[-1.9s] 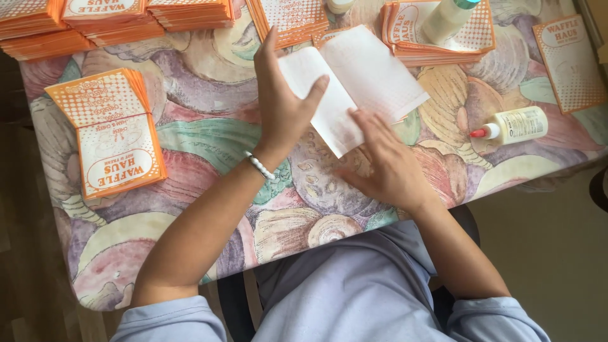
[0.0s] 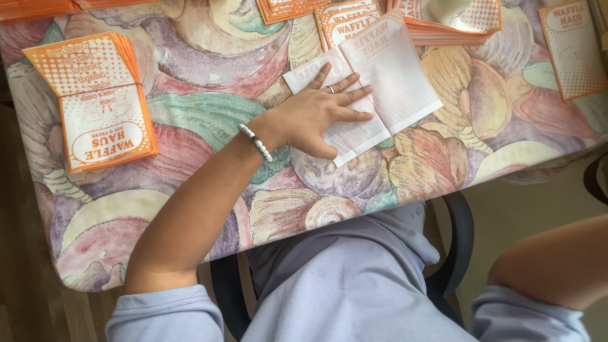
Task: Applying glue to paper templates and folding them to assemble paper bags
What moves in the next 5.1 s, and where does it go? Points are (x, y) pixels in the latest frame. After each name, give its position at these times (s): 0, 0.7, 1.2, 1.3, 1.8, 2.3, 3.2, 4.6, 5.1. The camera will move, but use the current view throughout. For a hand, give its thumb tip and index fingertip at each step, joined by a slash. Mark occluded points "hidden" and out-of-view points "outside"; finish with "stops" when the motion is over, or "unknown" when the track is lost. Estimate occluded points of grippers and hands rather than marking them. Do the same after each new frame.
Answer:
white glue bottle with red nozzle: hidden (390, 146) (383, 163) (398, 155) (400, 155) (400, 155) (391, 158) (415, 144) (465, 122)

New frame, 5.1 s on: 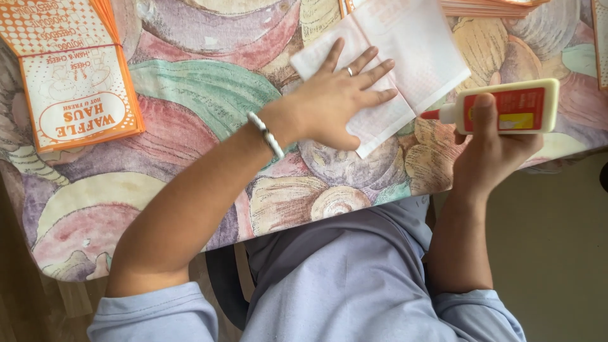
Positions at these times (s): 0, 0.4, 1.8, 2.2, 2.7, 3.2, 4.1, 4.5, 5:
white glue bottle with red nozzle: (500, 109) (581, 132) (419, 186) (445, 180) (451, 179) (482, 172) (543, 148) (525, 123) (544, 123)
orange and white Waffle Haus paper bag template: (382, 66) (372, 102) (394, 98) (395, 97) (397, 96) (398, 95) (396, 95) (400, 116) (403, 135)
left hand: (354, 146)/(397, 95) (379, 159)/(403, 114) (379, 164)/(402, 132) (381, 164)/(403, 132) (380, 165)/(403, 132) (379, 165)/(404, 132) (379, 165)/(403, 134) (366, 168)/(392, 157) (366, 166)/(381, 163)
right hand: (483, 98)/(488, 101) (577, 123)/(569, 118) (394, 174)/(414, 169) (424, 164)/(441, 167) (434, 162)/(451, 166) (464, 154)/(478, 163) (525, 134)/(520, 145) (531, 122)/(586, 116) (424, 120)/(452, 98)

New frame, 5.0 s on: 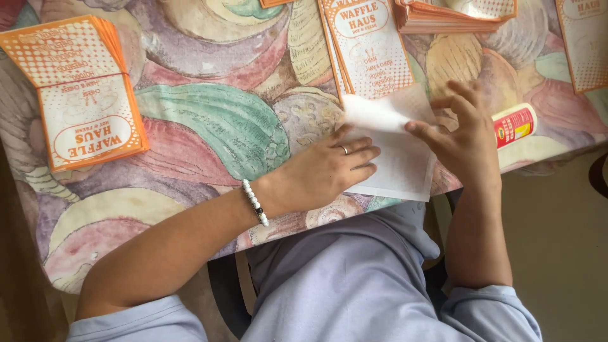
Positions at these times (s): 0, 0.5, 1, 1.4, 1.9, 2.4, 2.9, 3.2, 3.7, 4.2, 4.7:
orange and white Waffle Haus paper bag template: (389, 143) (399, 178) (399, 154) (408, 133) (428, 129) (462, 137) (395, 117) (395, 131) (425, 125) (420, 130) (426, 118)
left hand: (355, 172)/(370, 170) (356, 118)/(350, 121) (381, 136)/(355, 156) (373, 136)/(383, 116) (382, 126)/(397, 112) (380, 124)/(387, 120) (330, 83)/(336, 65) (364, 117)/(367, 72) (358, 98)/(357, 88) (352, 95)/(354, 91) (355, 94)/(359, 90)
right hand: (409, 128)/(434, 106) (442, 182)/(424, 185) (480, 148)/(498, 67) (429, 123)/(471, 72) (422, 136)/(493, 72) (406, 145)/(439, 96) (398, 159)/(433, 76) (407, 153)/(423, 87) (450, 122)/(504, 80) (459, 122)/(519, 74) (401, 120)/(438, 68)

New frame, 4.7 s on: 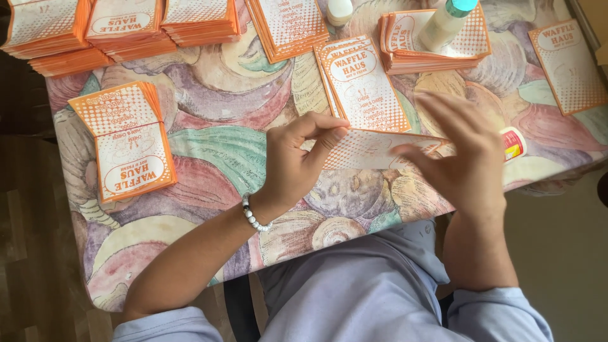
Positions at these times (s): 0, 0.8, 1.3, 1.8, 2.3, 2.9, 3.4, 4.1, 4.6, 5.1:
white glue bottle with red nozzle: (509, 144) (509, 144) (509, 144) (509, 144) (509, 144) (509, 144) (509, 144) (509, 144) (486, 161) (436, 177)
orange and white Waffle Haus paper bag template: (375, 149) (370, 123) (526, 73) (564, 63) (568, 60) (565, 65) stops
orange and white Waffle Haus paper bag template: (364, 91) (364, 91) (364, 91) (364, 91) (364, 91) (361, 92) (338, 103) (353, 124) (344, 133) (337, 134)
left hand: (343, 129)/(347, 126) (308, 109)/(311, 107) (348, 142)/(350, 127) (365, 167)/(363, 140) (362, 163)/(360, 132) (362, 166)/(364, 134) (325, 117)/(306, 86) (324, 170)/(340, 143) (333, 190)/(343, 155) (338, 192)/(357, 159)
right hand: (388, 148)/(415, 104) (408, 186)/(407, 153) (543, 88)/(568, 43) (534, 73)/(566, 51) (533, 62)/(564, 40) (380, 137)/(383, 118) (342, 178)/(334, 148) (427, 168)/(422, 134) (472, 148)/(506, 137) unknown

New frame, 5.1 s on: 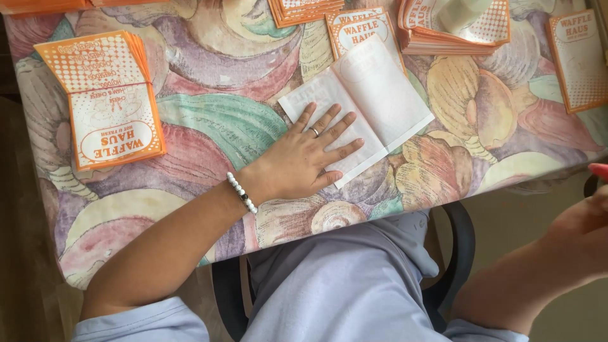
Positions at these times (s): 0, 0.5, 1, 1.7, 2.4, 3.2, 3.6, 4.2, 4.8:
white glue bottle with red nozzle: (446, 167) (389, 183) (393, 185) (428, 166) (408, 175) (431, 165) (435, 163) (532, 169) (439, 201)
orange and white Waffle Haus paper bag template: (357, 111) (357, 114) (355, 110) (355, 108) (355, 107) (356, 107) (355, 107) (361, 120) (384, 126)
left hand: (342, 176)/(364, 142) (344, 179)/(366, 146) (342, 179)/(366, 146) (342, 178)/(366, 146) (344, 179)/(367, 145) (342, 179)/(366, 145) (342, 179)/(366, 144) (387, 167)/(401, 127) (373, 191)/(391, 158)

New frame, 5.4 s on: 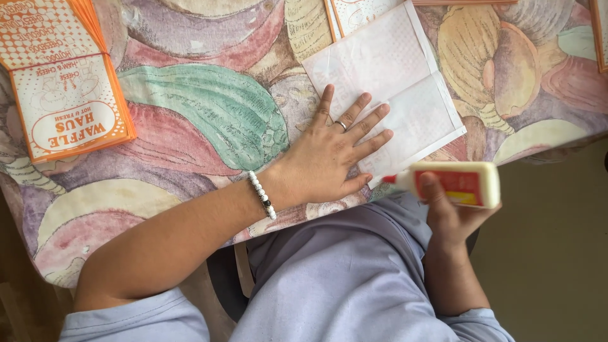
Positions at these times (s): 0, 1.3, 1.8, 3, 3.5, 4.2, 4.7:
white glue bottle with red nozzle: (450, 183) (527, 152) (536, 144) (577, 85) stops
orange and white Waffle Haus paper bag template: (385, 97) (386, 95) (388, 94) (390, 116) (455, 163) (443, 186) (425, 200)
left hand: (375, 178)/(393, 132) (373, 179)/(394, 133) (375, 179)/(395, 132) (367, 187)/(374, 169) (384, 229)/(375, 185) (394, 151)/(394, 126) (389, 157)/(399, 147)
right hand: (427, 171)/(447, 186) (507, 137)/(537, 152) (522, 129)/(549, 137) (420, 96)/(446, 64) (489, 134)/(453, 122) (452, 168)/(406, 168) (436, 175)/(399, 170)

